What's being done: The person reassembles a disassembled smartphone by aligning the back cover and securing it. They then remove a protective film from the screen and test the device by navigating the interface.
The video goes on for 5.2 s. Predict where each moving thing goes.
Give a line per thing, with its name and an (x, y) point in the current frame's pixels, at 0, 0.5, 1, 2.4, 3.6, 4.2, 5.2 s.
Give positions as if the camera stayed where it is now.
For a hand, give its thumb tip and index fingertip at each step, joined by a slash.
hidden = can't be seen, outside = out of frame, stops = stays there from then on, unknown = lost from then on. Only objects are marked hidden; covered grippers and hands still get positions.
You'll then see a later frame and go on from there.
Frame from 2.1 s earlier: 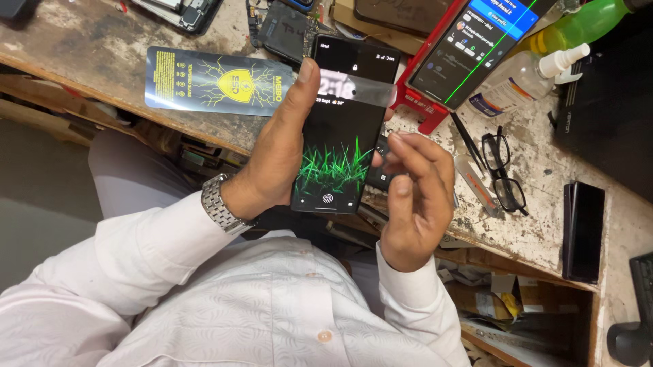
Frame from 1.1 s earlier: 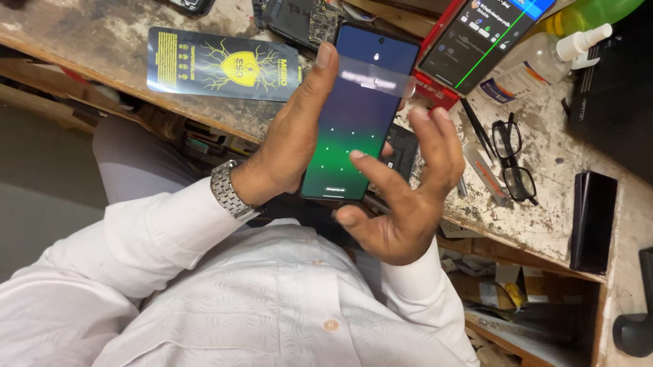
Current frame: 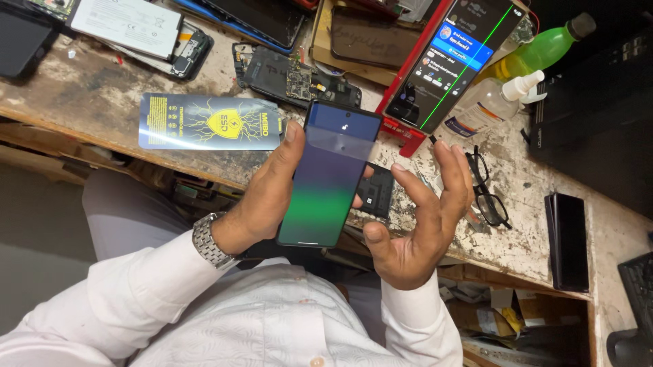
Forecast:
black smartphone with curved screen: (330, 174) (328, 176) (329, 188) (331, 177) (336, 181) (330, 151) (328, 180)
left hand: (292, 123)/(359, 140) (291, 125)/(359, 142) (295, 138)/(361, 158) (290, 120)/(361, 140) (297, 128)/(367, 147) (272, 92)/(357, 117) (287, 127)/(359, 145)
right hand: (368, 226)/(396, 169) (365, 229)/(394, 170) (353, 217)/(383, 144) (377, 247)/(391, 176) (394, 240)/(415, 155) (323, 303)/(331, 234) (366, 228)/(383, 156)

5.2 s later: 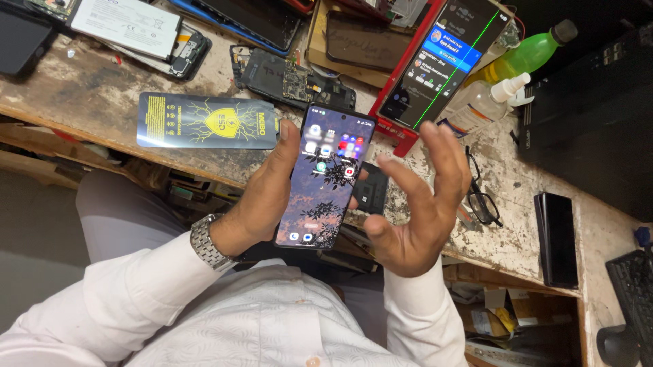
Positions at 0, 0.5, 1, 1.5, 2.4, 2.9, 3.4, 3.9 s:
black smartphone with curved screen: (324, 177) (327, 177) (327, 177) (331, 174) (331, 169) (332, 175) (330, 172) (330, 158)
left hand: (284, 124)/(354, 144) (286, 119)/(354, 141) (290, 122)/(360, 146) (290, 116)/(361, 141) (286, 109)/(363, 140) (290, 119)/(362, 144) (286, 114)/(362, 139) (279, 105)/(361, 129)
right hand: (361, 222)/(378, 154) (412, 232)/(392, 161) (385, 212)/(372, 150) (414, 244)/(388, 178) (364, 283)/(348, 221) (352, 221)/(370, 154) (373, 227)/(406, 155) (341, 276)/(342, 214)

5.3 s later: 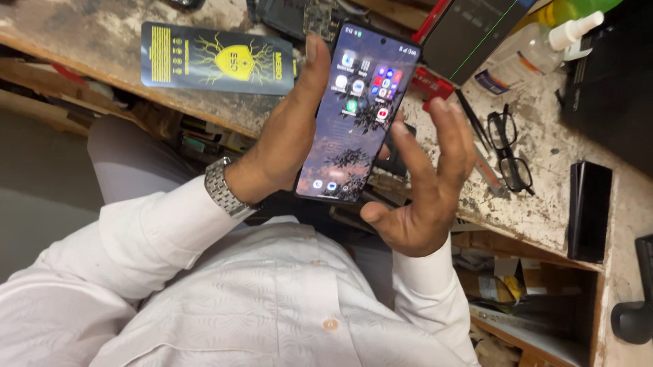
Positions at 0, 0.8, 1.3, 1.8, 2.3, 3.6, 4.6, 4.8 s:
black smartphone with curved screen: (357, 113) (353, 130) (349, 122) (350, 125) stops
left hand: (309, 43)/(390, 81) (314, 66)/(386, 85) (281, 43)/(386, 77) (269, 49)/(388, 86) (306, 54)/(393, 80) (321, 89)/(385, 113) (323, 87)/(387, 105) (323, 87)/(388, 105)
right hand: (358, 212)/(392, 126) (329, 181)/(368, 97) (398, 169)/(425, 127) (410, 165)/(410, 109) (412, 153)/(408, 105) (410, 136)/(415, 94) (409, 141)/(415, 97) (412, 142)/(416, 98)

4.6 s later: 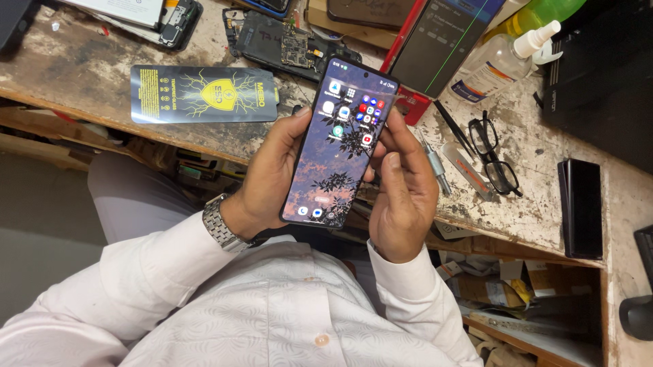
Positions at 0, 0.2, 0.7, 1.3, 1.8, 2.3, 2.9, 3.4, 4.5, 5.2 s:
black smartphone with curved screen: (339, 144) (338, 144) (337, 144) (337, 143) (336, 143) (337, 143) (336, 144) (335, 138) (335, 127) (333, 125)
left hand: (305, 109)/(368, 121) (306, 109)/(368, 121) (297, 111)/(366, 123) (301, 116)/(364, 124) (298, 115)/(366, 124) (299, 114)/(366, 123) (301, 106)/(366, 117) (296, 102)/(362, 114) (291, 93)/(356, 100) (290, 90)/(357, 95)
right hand: (393, 154)/(395, 111) (395, 155)/(396, 113) (400, 155)/(393, 113) (400, 154)/(391, 111) (399, 154)/(392, 110) (400, 155)/(392, 111) (399, 157)/(391, 112) (391, 169)/(390, 125) (318, 209)/(328, 154) (368, 178)/(394, 138)

